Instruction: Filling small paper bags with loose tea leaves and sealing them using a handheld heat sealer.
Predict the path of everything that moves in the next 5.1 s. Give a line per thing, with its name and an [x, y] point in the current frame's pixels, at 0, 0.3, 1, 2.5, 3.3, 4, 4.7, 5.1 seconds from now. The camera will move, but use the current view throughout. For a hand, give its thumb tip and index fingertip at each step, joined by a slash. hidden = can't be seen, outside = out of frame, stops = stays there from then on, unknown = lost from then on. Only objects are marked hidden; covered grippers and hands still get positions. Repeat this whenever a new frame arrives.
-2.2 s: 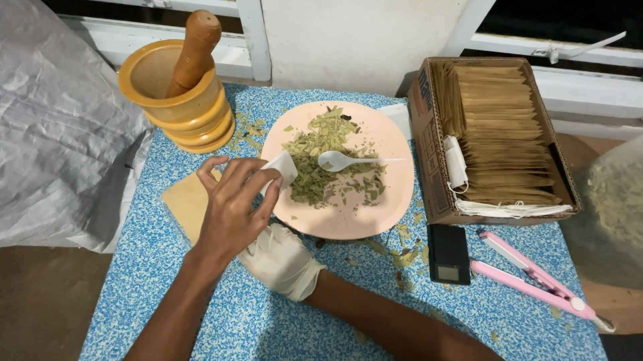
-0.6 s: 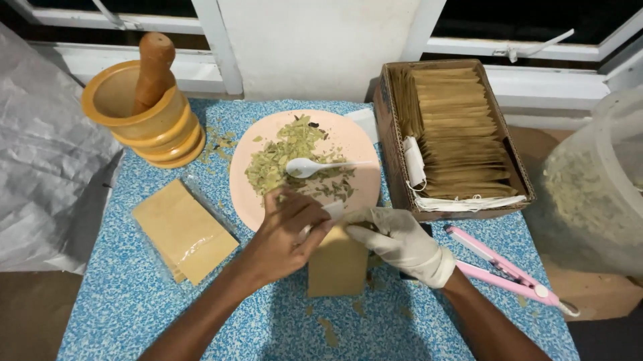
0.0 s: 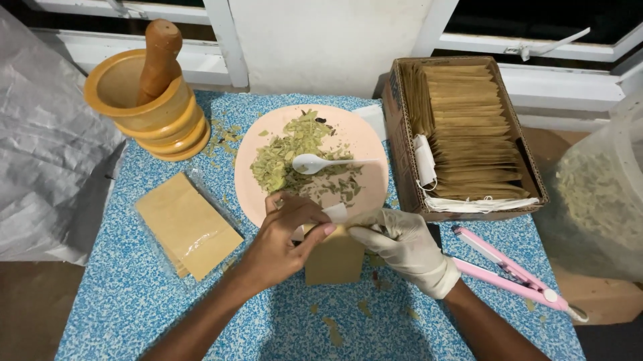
white filled tea bag: [332, 214] [330, 216] [330, 218] [332, 212] [332, 218] [337, 220] [314, 201] [301, 191]
brown paper pouch: [335, 257] [333, 258] [333, 258] [331, 261] [328, 257] [332, 254] [336, 263] [364, 248]
left hand: [330, 227]/[326, 228] [331, 227]/[325, 230] [332, 230]/[326, 232] [333, 227]/[332, 225] [331, 230]/[326, 233] [335, 233]/[331, 235] [338, 247]/[335, 246] [302, 206]/[303, 207]
right hand: [346, 229]/[351, 232] [347, 229]/[346, 227] [350, 231]/[345, 221] [346, 234]/[346, 227] [340, 235]/[341, 229] [356, 232]/[353, 237] [356, 244]/[353, 249] [397, 247]/[403, 259]

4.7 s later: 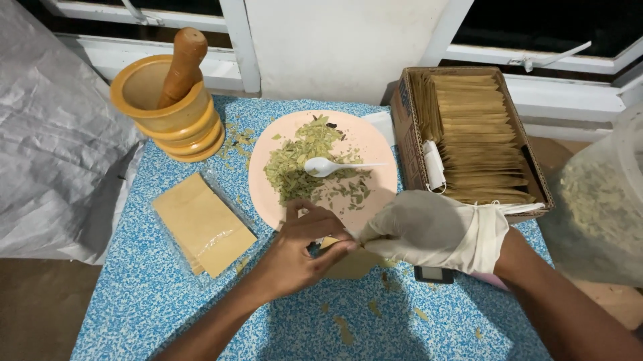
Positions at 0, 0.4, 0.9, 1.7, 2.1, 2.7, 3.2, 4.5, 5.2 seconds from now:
white filled tea bag: [328, 201] [316, 190] [311, 211] [315, 226] [315, 227] [288, 178] [277, 190] [280, 193] [282, 192]
brown paper pouch: [350, 261] [378, 245] [337, 175] [343, 170] [338, 170] [346, 178] [337, 182] [340, 186] [343, 187]
left hand: [351, 245]/[348, 244] [316, 205]/[318, 206] [335, 211]/[319, 208] [329, 220]/[328, 212] [331, 219]/[329, 216] [308, 192]/[296, 181] [299, 185]/[299, 185] [302, 187]/[299, 191] [306, 188]/[300, 194]
right hand: [367, 243]/[364, 249] [408, 246]/[415, 257] [365, 201]/[361, 197] [348, 219]/[349, 211] [344, 222]/[341, 199] [386, 202]/[385, 188] [377, 196]/[379, 184] [377, 201]/[386, 190] [396, 199]/[384, 198]

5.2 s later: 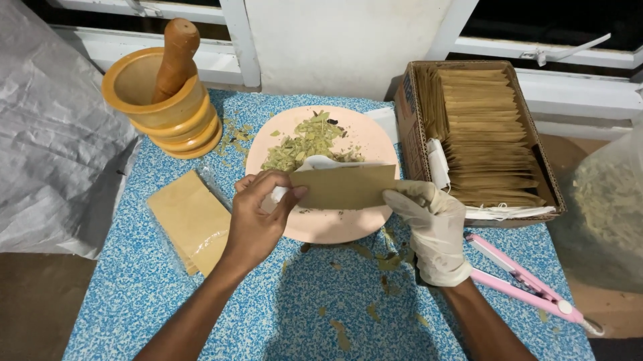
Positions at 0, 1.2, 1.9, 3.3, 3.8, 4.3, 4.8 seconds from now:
white filled tea bag: [278, 193] [279, 194] [281, 195] [287, 177] [278, 192] stops
left hand: [304, 188]/[298, 195] [305, 191]/[299, 197] [307, 195]/[301, 199] [289, 183]/[295, 183] [300, 189]/[301, 190] [301, 189]/[302, 193] [307, 194]/[306, 194]
right hand: [399, 200]/[386, 199] [371, 203]/[382, 181] [369, 202]/[375, 184] [379, 225]/[370, 211] [382, 228]/[379, 212] [391, 225]/[382, 221] [394, 215]/[380, 206]

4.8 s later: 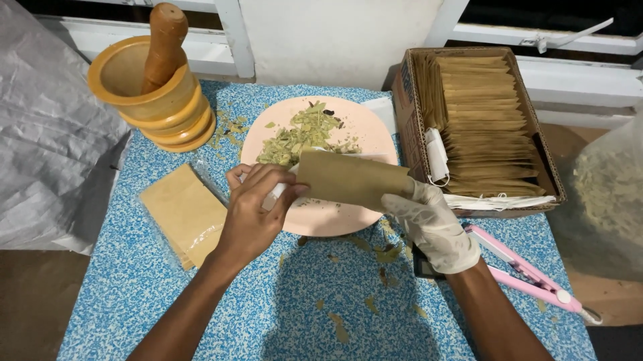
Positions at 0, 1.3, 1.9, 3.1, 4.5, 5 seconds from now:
white filled tea bag: [279, 187] [286, 173] [293, 171] [359, 201] [389, 173] [374, 197]
brown paper pouch: [353, 180] [337, 199] [344, 221] [324, 239] [309, 221] [306, 218]
left hand: [305, 187]/[303, 187] [291, 180]/[292, 180] [282, 174]/[297, 180] [341, 271]/[358, 207] [334, 239]/[332, 184] [345, 235]/[328, 183]
right hand: [394, 207]/[379, 198] [399, 210]/[382, 200] [408, 212]/[392, 196] [389, 264]/[341, 227] [384, 189]/[391, 172] [363, 207]/[378, 182]

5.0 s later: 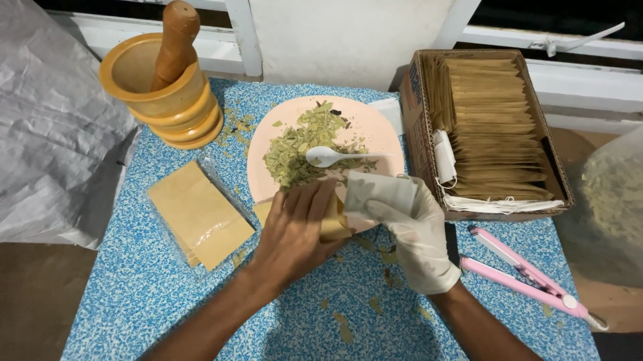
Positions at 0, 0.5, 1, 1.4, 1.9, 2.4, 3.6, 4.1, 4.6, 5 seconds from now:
white filled tea bag: [380, 197] [368, 205] [366, 207] [365, 207] [363, 205] [359, 207] [353, 207] [358, 237] [360, 262] [359, 269]
brown paper pouch: [311, 217] [307, 213] [307, 214] [306, 214] [307, 215] [308, 217] [306, 212] [315, 235] [322, 244] [326, 246]
left hand: [350, 234]/[334, 182] [344, 229]/[331, 176] [346, 229]/[329, 177] [342, 231]/[329, 176] [342, 232]/[333, 179] [340, 236]/[333, 181] [339, 238]/[332, 179] [342, 273]/[346, 199] [340, 289]/[350, 233] [342, 291]/[350, 229]
right hand: [368, 207]/[384, 182] [347, 213]/[353, 202] [349, 214]/[353, 197] [350, 217]/[354, 196] [354, 217]/[351, 205] [353, 214]/[349, 195] [372, 201]/[374, 173] [385, 241]/[361, 231] [349, 214]/[343, 198] [396, 208]/[389, 206]

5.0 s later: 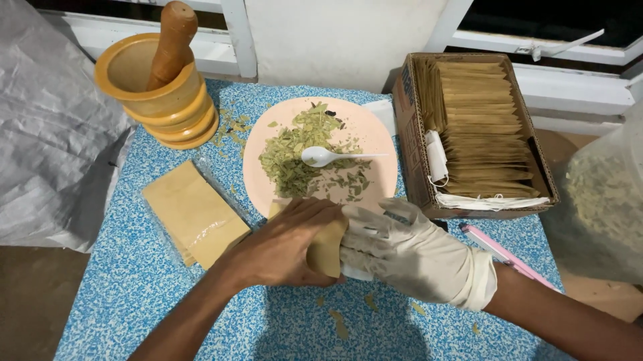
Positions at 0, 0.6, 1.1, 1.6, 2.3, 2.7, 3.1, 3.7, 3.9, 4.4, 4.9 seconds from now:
brown paper pouch: [321, 244] [323, 245] [326, 245] [329, 243] [330, 246] [329, 245] [328, 243] [327, 237] [328, 237] [330, 239] [328, 232]
left hand: [337, 288]/[345, 227] [340, 289]/[350, 219] [338, 282]/[349, 226] [348, 282]/[352, 217] [350, 282]/[352, 227] [350, 280]/[355, 233] [350, 279]/[356, 224] [350, 275]/[353, 204] [351, 271]/[352, 201] [345, 277]/[352, 204] [353, 266]/[349, 196]
right hand: [389, 206]/[383, 204] [371, 267]/[348, 222] [347, 203]/[321, 201] [338, 208]/[318, 210] [368, 194]/[344, 199] [367, 243]/[371, 192] [376, 230]/[372, 189] [357, 232]/[358, 218] [351, 234]/[353, 232] [356, 268]/[352, 258] [373, 246]/[351, 247]

